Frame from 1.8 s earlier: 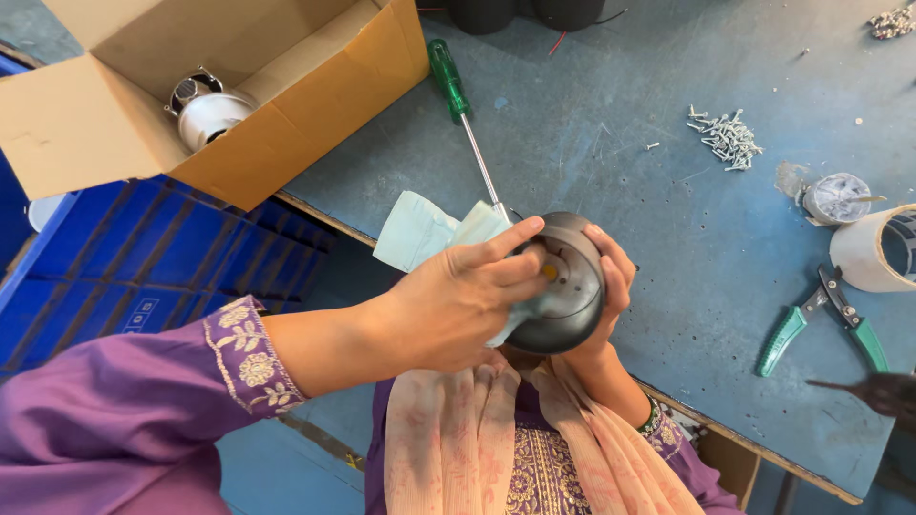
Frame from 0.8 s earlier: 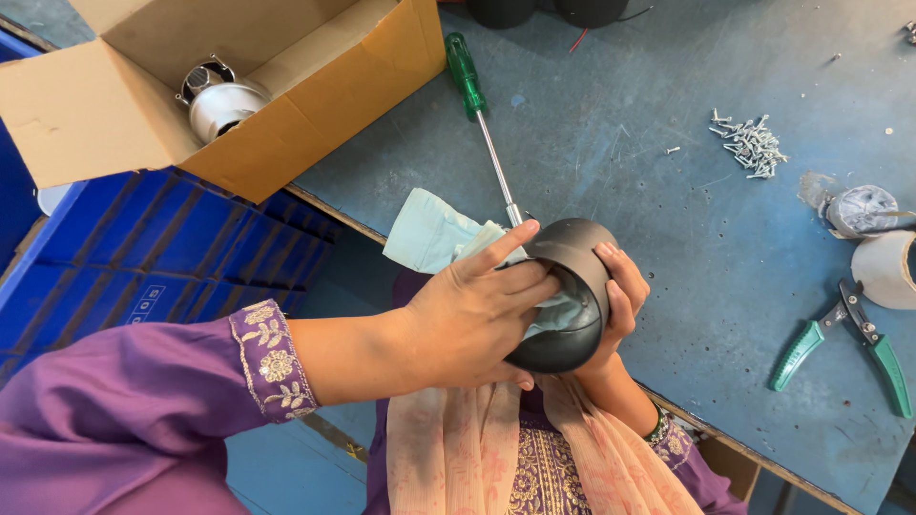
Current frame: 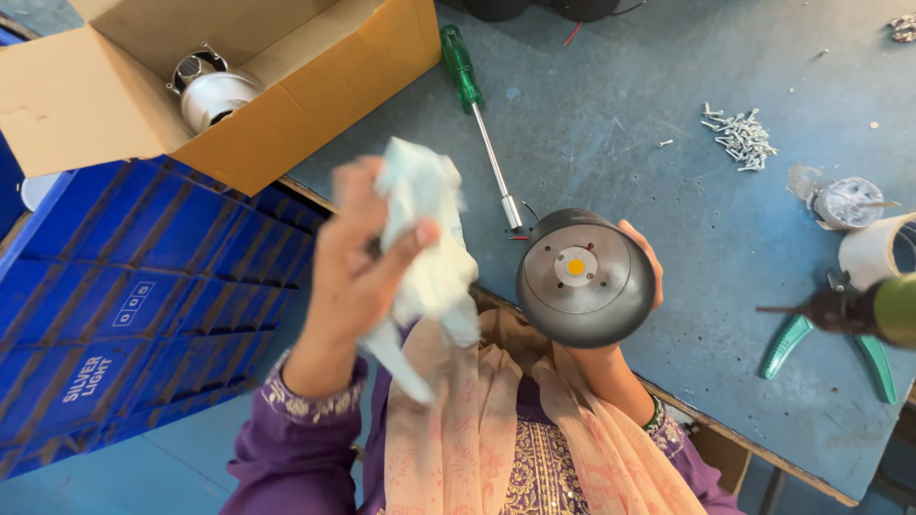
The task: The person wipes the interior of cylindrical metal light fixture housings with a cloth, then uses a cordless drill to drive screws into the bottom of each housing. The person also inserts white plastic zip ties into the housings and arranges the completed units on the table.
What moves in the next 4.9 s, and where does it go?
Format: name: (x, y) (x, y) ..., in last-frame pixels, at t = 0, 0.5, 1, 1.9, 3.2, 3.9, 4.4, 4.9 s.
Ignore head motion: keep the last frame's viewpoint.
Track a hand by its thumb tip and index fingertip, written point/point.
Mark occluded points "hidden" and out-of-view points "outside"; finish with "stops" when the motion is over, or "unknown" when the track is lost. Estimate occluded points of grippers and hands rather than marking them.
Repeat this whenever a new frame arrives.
black cylindrical light housing: (584, 279) (598, 272) (606, 230) (593, 246) (585, 241) (559, 226) (553, 298) (547, 315)
light blue cloth: (425, 257) (471, 171) (458, 154) stops
chrome reflector cup: (219, 100) (219, 100) (229, 100) (548, 140) (602, 228) (535, 192) hidden hidden
left hand: (443, 237)/(442, 212) (480, 163)/(477, 154) (262, 91)/(208, 68) (508, 221)/(501, 201) (590, 293)/(620, 283) (568, 239)/(580, 142) (465, 210)/(526, 182) (470, 225)/(522, 198)
right hand: (538, 276)/(618, 244) (544, 277)/(613, 236) (557, 270)/(616, 230) (536, 284)/(593, 237) (543, 275)/(616, 235) (539, 294)/(653, 219) (500, 369)/(665, 280) (499, 370)/(632, 294)

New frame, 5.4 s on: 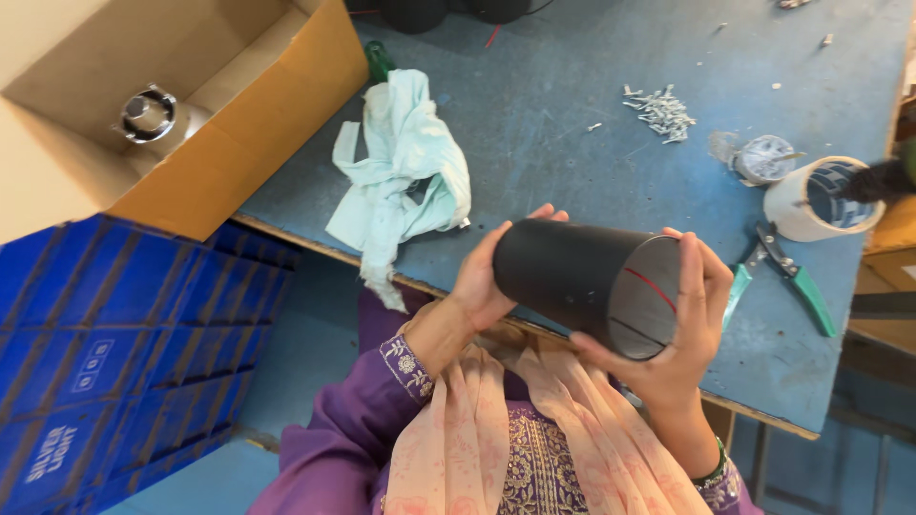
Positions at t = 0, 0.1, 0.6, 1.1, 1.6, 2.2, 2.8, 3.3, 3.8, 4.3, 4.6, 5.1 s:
black cylindrical light housing: (590, 286) (608, 286) (560, 243) (572, 245) stops
left hand: (508, 220)/(554, 207) (528, 222)/(572, 212) (437, 161)/(480, 157) (582, 135)/(598, 128) (606, 182)/(618, 176) (584, 293)/(586, 289) (584, 288)/(581, 285) (662, 96)/(663, 91) (636, 101)/(644, 102) (553, 240)/(558, 232) (546, 255)/(549, 253) (548, 251)/(547, 254)
right hand: (564, 326)/(686, 235) (585, 320)/(709, 231) (531, 288)/(591, 173) (569, 335)/(667, 235) (601, 320)/(635, 293) (590, 331)/(627, 306) (587, 329)/(621, 304) (588, 323)/(615, 296) (586, 318)/(612, 294) (584, 324)/(608, 300) stops

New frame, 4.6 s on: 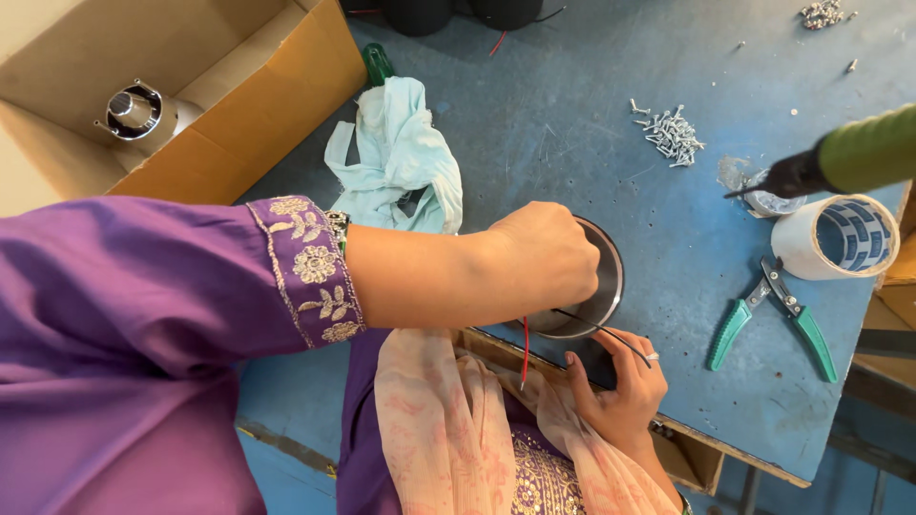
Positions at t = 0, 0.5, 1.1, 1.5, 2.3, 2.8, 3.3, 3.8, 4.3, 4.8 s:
green electric screwdriver: (847, 157) (847, 157) (883, 349) (731, 165) (689, 162) (623, 139) (660, 228) (626, 260) (582, 242) (585, 263)
left hand: (534, 283)/(538, 281) (538, 278)/(537, 280) (539, 402)/(517, 211) (578, 351)/(520, 211) (576, 345)/(523, 213) (572, 342)/(518, 212) (573, 345)/(517, 213) (564, 350)/(530, 230) stops
right hand: (572, 352)/(597, 333) (573, 354)/(595, 333) (901, 305)/outside (704, 162)/(762, 129) (625, 156)/(670, 130) (559, 203)/(588, 160) (650, 252)/(684, 207) (751, 328)/(750, 254) (666, 320)/(670, 246) (643, 329)/(657, 278)

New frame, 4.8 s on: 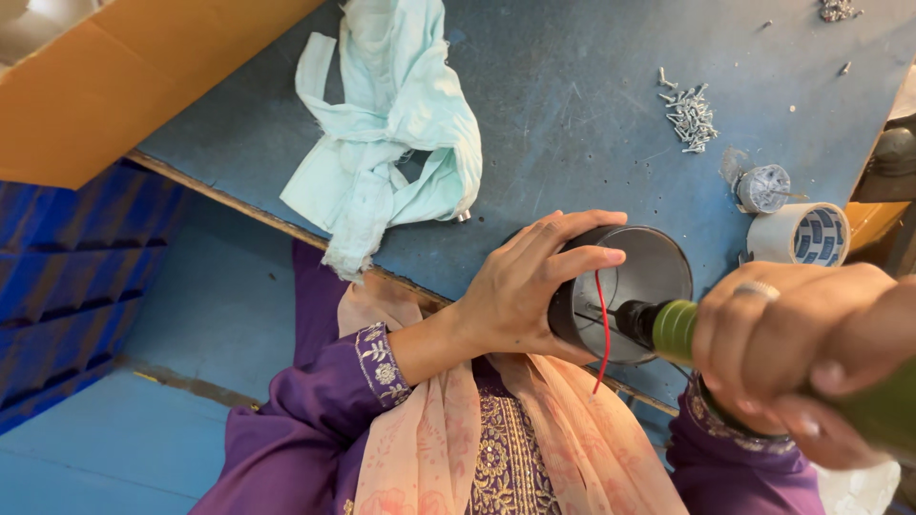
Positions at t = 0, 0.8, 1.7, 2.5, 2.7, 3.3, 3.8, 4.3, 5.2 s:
black cylindrical light housing: (621, 295) (569, 271) (632, 112) outside stops
chrome reflector cup: hidden hidden (677, 91) outside stops
green electric screwdriver: (780, 358) outside stops
left hand: (602, 360)/(611, 249) (581, 304)/(526, 174) (467, 263)/(465, 232) (449, 256)/(447, 237) (450, 255)/(450, 236) (451, 263)/(449, 233) (450, 261)/(446, 238) (381, 222)/(382, 195) unknown
right hand: (796, 415)/(835, 371) outside (576, 157)/(724, 75) outside outside outside (734, 59)/(793, 33) (585, 303)/(604, 272) (749, 274)/(789, 162)

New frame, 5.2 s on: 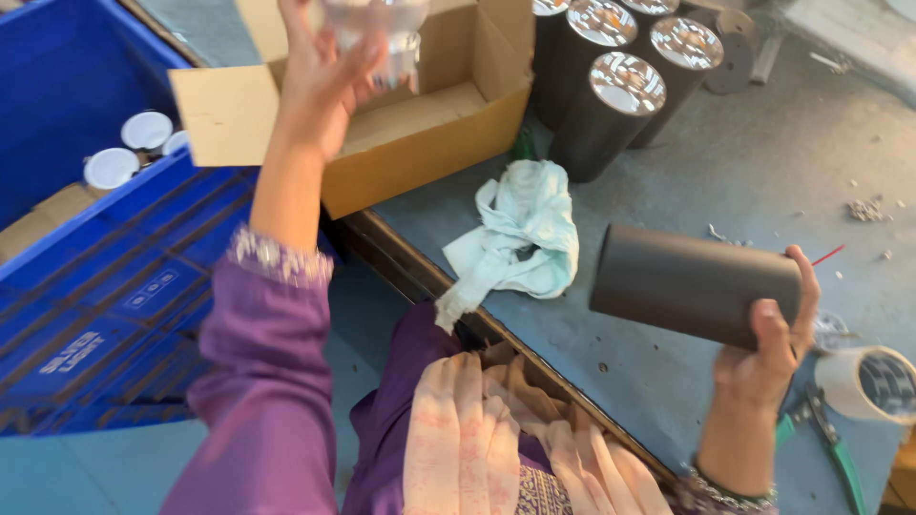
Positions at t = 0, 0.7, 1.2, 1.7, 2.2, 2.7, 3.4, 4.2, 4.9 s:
light blue cloth: (518, 236) (518, 236) (518, 236) (518, 236) (541, 207) (598, 361) (583, 338) (584, 344) (589, 327)
black cylindrical light housing: (696, 286) (692, 369) (707, 389) (689, 392) (684, 395) (656, 384) stops
chrome reflector cup: (376, 36) (584, 257) (624, 280) (629, 264) stops
left hand: (378, 44)/outside (585, 306)/(571, 239) (602, 312)/(611, 248) (541, 226)/(532, 213) (496, 203)/(501, 185) (647, 491)/(646, 389) (625, 473)/(611, 366) (657, 478)/(635, 373) (589, 404)/(588, 380)
right hand: (762, 309)/(786, 250) (695, 343)/(659, 303) (716, 361)/(680, 318) (688, 349)/(670, 317) (695, 353)/(657, 329) (727, 379)/(676, 319) stops

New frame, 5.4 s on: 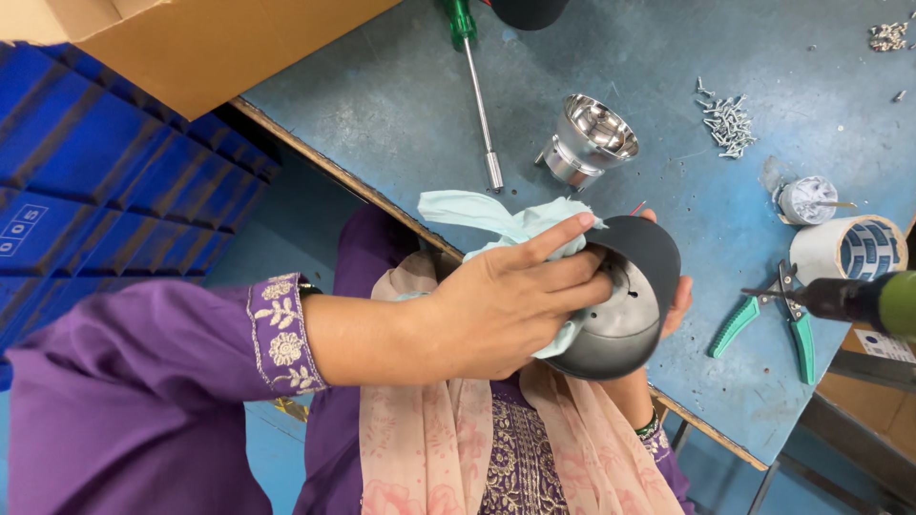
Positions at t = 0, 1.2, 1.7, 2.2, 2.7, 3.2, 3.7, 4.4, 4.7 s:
light blue cloth: (522, 240) (380, 59) stops
black cylindrical light housing: (613, 296) (640, 295) (648, 292) (639, 287) (626, 284) (620, 288) (606, 265) (539, 280) (536, 287)
chrome reflector cup: (591, 142) (591, 142) (607, 140) (621, 205) (669, 343) (670, 322) (645, 293) hidden hidden
left hand: (536, 326)/(544, 297) (571, 115)/(577, 67) (626, 185)/(622, 121) (551, 209)/(588, 101) (626, 393)/(723, 323) (623, 371)/(734, 331) (625, 345)/(698, 290) (452, 178)/(514, 164) (452, 189)/(510, 169)
right hand: (696, 282)/(649, 215) (683, 267)/(635, 221) (658, 236)/(627, 211) (672, 263)/(640, 220) (682, 264)/(640, 214) (677, 266)/(622, 218) (685, 251)/(621, 211) (483, 337)/(658, 311) (477, 343)/(639, 316)

